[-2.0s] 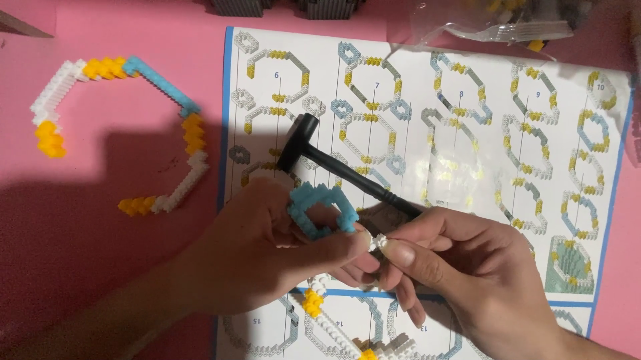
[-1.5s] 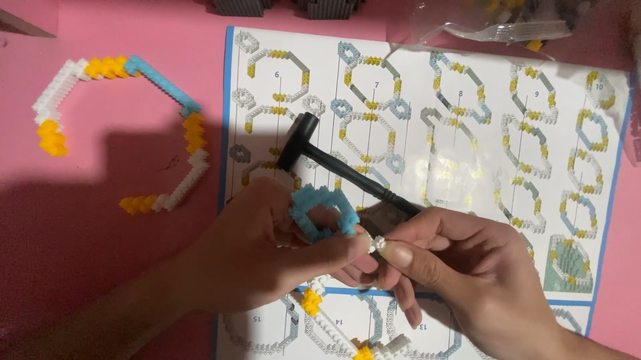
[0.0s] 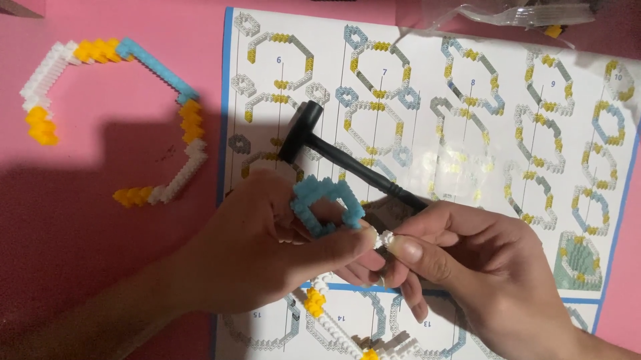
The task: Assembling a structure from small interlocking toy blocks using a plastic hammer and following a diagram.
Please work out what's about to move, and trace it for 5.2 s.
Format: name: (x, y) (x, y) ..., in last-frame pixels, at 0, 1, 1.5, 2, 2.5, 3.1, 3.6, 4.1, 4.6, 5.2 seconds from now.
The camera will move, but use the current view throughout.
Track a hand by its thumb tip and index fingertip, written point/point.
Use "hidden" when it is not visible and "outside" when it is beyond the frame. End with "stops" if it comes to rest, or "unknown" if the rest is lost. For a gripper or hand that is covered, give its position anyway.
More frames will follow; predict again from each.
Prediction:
black plastic hammer: (343, 160) (343, 160) (396, 146) (458, 194) (468, 156) (403, 120) (360, 150) stops
blue block ring with white and yellow chain: (330, 230) (332, 224) (320, 216) (322, 205) (332, 194) (353, 241) (341, 230) (386, 223) (384, 218) (387, 237)
left hand: (369, 233)/(299, 266) (368, 232)/(290, 254) (344, 175)/(271, 212) (342, 164)/(260, 173) (372, 220)/(316, 140) (380, 257)/(360, 194) (381, 267)/(380, 179) (424, 194)/(422, 206) (403, 200)/(407, 206) (413, 238)/(413, 256)
right hand: (400, 244)/(389, 259) (412, 240)/(387, 245) (466, 171)/(467, 141) (546, 149)/(541, 203) (558, 128)/(546, 208) (459, 165)/(455, 150) (407, 195)/(425, 169) (462, 226)/(446, 171) outside outside

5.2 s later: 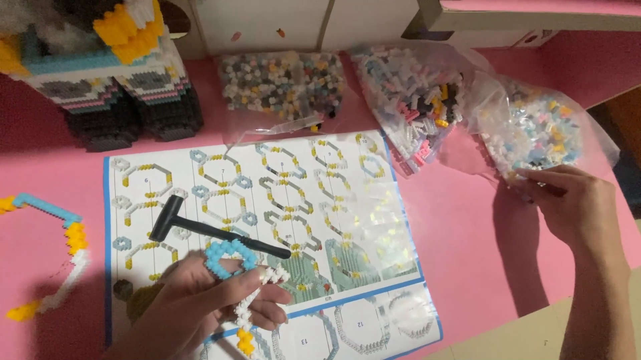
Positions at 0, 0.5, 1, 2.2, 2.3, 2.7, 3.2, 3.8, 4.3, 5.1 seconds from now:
blue block ring with white and yellow chain: (242, 285) (242, 289) (244, 286) (247, 285) (247, 285) (246, 286) (243, 290) (230, 278) (226, 277) (216, 280)
small yellow block: hidden (547, 168) (540, 230) hidden hidden hidden hidden hidden hidden hidden
small yellow block: hidden hidden hidden hidden hidden hidden (412, 242) hidden hidden (298, 274)
left hand: (258, 279)/(270, 293) (261, 273)/(271, 300) (258, 278)/(281, 303) (267, 277)/(273, 318) (267, 279)/(272, 319) (265, 277)/(274, 296) (267, 275)/(272, 297) (258, 271)/(269, 283) (253, 270)/(266, 278) (240, 273)/(264, 280)
right hand: (520, 182)/(524, 174) (542, 172)/(549, 168) (533, 243)/(546, 223) (569, 156)/(565, 147) (557, 149)/(566, 144) (563, 154)/(559, 155) (414, 241)/(408, 241) (302, 238)/(298, 222) (312, 233)/(306, 219) (301, 276)/(296, 276)

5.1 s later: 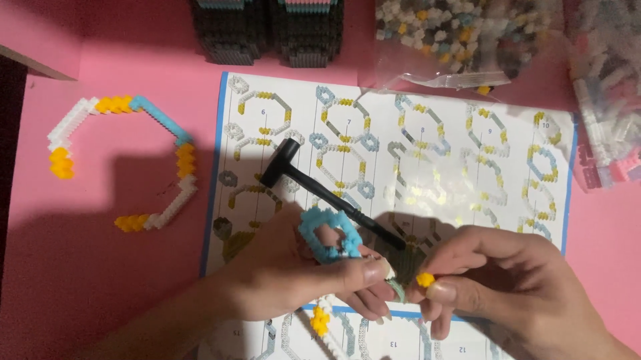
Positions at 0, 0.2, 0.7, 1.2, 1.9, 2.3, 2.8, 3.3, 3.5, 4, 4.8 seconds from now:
blue block ring with white and yellow chain: (335, 262) (334, 261) (333, 260) (335, 261) (335, 263) (334, 264) (333, 267) (333, 268) (334, 268) (335, 270) (337, 276)
small yellow block: (425, 280) (415, 279) (398, 274) (399, 266) (396, 265) stops
left hand: (374, 270)/(386, 277) (368, 266)/(386, 271) (377, 267)/(364, 293) (377, 265)/(390, 279) (382, 263)/(391, 279) (381, 266)/(387, 282) (383, 268)/(390, 288) (383, 268)/(394, 289) (381, 268)/(394, 287) (383, 267)/(394, 290) (382, 268)/(357, 306)
right hand: (430, 286)/(419, 281) (424, 288)/(408, 284) (412, 282)/(398, 279) (407, 273)/(398, 284) (407, 272)/(392, 273) (406, 275)/(393, 276) (402, 277)/(391, 275) (403, 278)/(390, 276) (403, 277)/(390, 278) stops

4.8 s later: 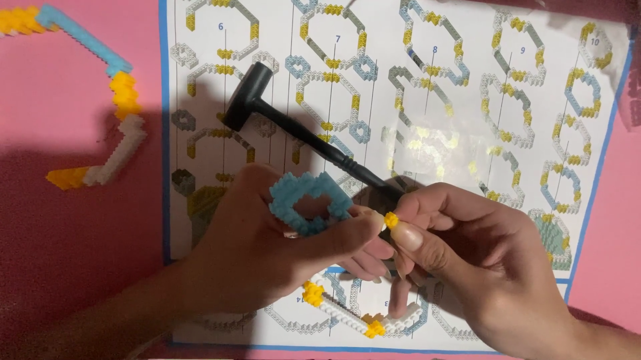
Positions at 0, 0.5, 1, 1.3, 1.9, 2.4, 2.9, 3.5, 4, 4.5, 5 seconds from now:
black plastic hammer: (301, 133) (301, 133) (301, 133) (301, 133) (360, 125) (472, 89) (432, 135) (423, 141) (439, 127) (506, 35) (359, 99)
blue block ring with white and yellow chain: (319, 231) (320, 233) (337, 214) (348, 207) (269, 168) (269, 154) (247, 208) (243, 211) (244, 210) (269, 164) (247, 217)
small yellow block: (391, 220) (391, 221) (410, 203) (417, 206) (351, 191) (334, 166) (329, 157) (328, 156) (327, 154) (336, 162) (304, 176)
left hand: (375, 221)/(344, 267) (378, 225)/(383, 246) (381, 219)/(381, 242) (374, 219)/(365, 229) (304, 140)/(243, 169) (296, 101)/(224, 123) (295, 105)/(318, 17) (286, 106)/(313, 26) (288, 109)/(313, 26) (323, 180)/(317, 77) (272, 200)/(267, 171)
right hand: (402, 234)/(388, 237) (402, 236)/(390, 236) (425, 219)/(413, 217) (431, 222)/(427, 213) (426, 163)/(439, 133) (617, 90)/(609, 136) (568, 105)/(552, 171) (551, 111)/(528, 164) (566, 108)/(518, 147) (629, 88)/(563, 123) (465, 153)/(453, 138)

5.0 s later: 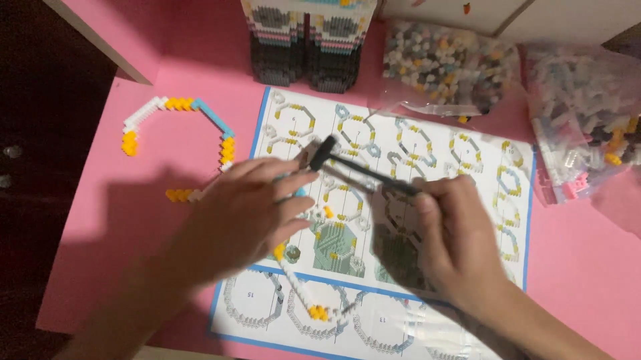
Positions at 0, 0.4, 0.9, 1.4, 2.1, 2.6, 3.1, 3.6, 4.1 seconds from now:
black plastic hammer: (366, 171) (323, 192) (326, 198) stops
blue block ring with white and yellow chain: (288, 235) (277, 249) (254, 259) (284, 267) (376, 280) (363, 271) (354, 267) (366, 271) (343, 277)
small yellow block: (329, 212) (306, 236) (296, 242) (357, 265) (418, 289) (404, 269) (393, 266) (415, 266) (390, 276)
small yellow block: hidden hidden hidden hidden hidden hidden hidden (636, 285) (417, 282)
left hand: (306, 226)/(306, 206) (287, 233)/(282, 233) (283, 246)/(287, 251) (206, 257)/(184, 209) (398, 267)/(416, 284) (380, 257)/(398, 262) (370, 258)/(398, 266) (392, 266)/(375, 293) (381, 277)/(354, 303)
right hand: (426, 202)/(420, 196) (367, 206)/(376, 200) (319, 265)/(340, 234) (326, 267)/(337, 261) outside outside outside outside/(639, 294) (425, 292)/(413, 278)

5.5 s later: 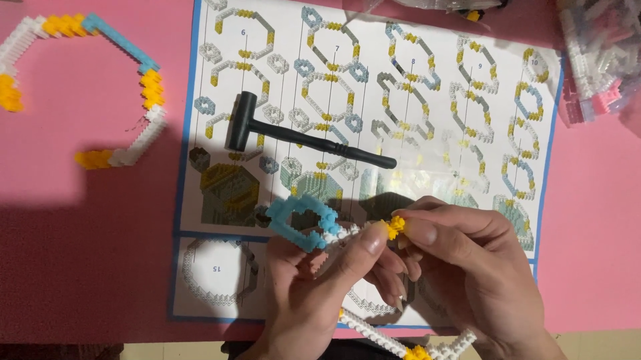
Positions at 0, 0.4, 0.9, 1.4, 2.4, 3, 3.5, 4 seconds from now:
blue block ring with white and yellow chain: (329, 240) (329, 239) (326, 239) (327, 239) (276, 225) (269, 212) (273, 211) (307, 219)
small yellow block: (389, 230) (389, 231) (387, 230) (387, 228) (315, 218) (303, 211) (316, 196) (363, 205)
small yellow block: (398, 223) (398, 224) (396, 226) (394, 223) (328, 219) (316, 213) (329, 195) (376, 203)
left hand: (383, 225)/(406, 263) (381, 227)/(402, 262) (379, 226)/(398, 263) (379, 227)/(396, 257) (313, 220)/(325, 217) (315, 208)/(331, 207) (306, 200)/(346, 214) (342, 202)/(395, 218)
right hand: (412, 232)/(396, 231) (411, 232)/(395, 226) (410, 239)/(408, 222) (408, 236)/(404, 219) outside outside outside outside

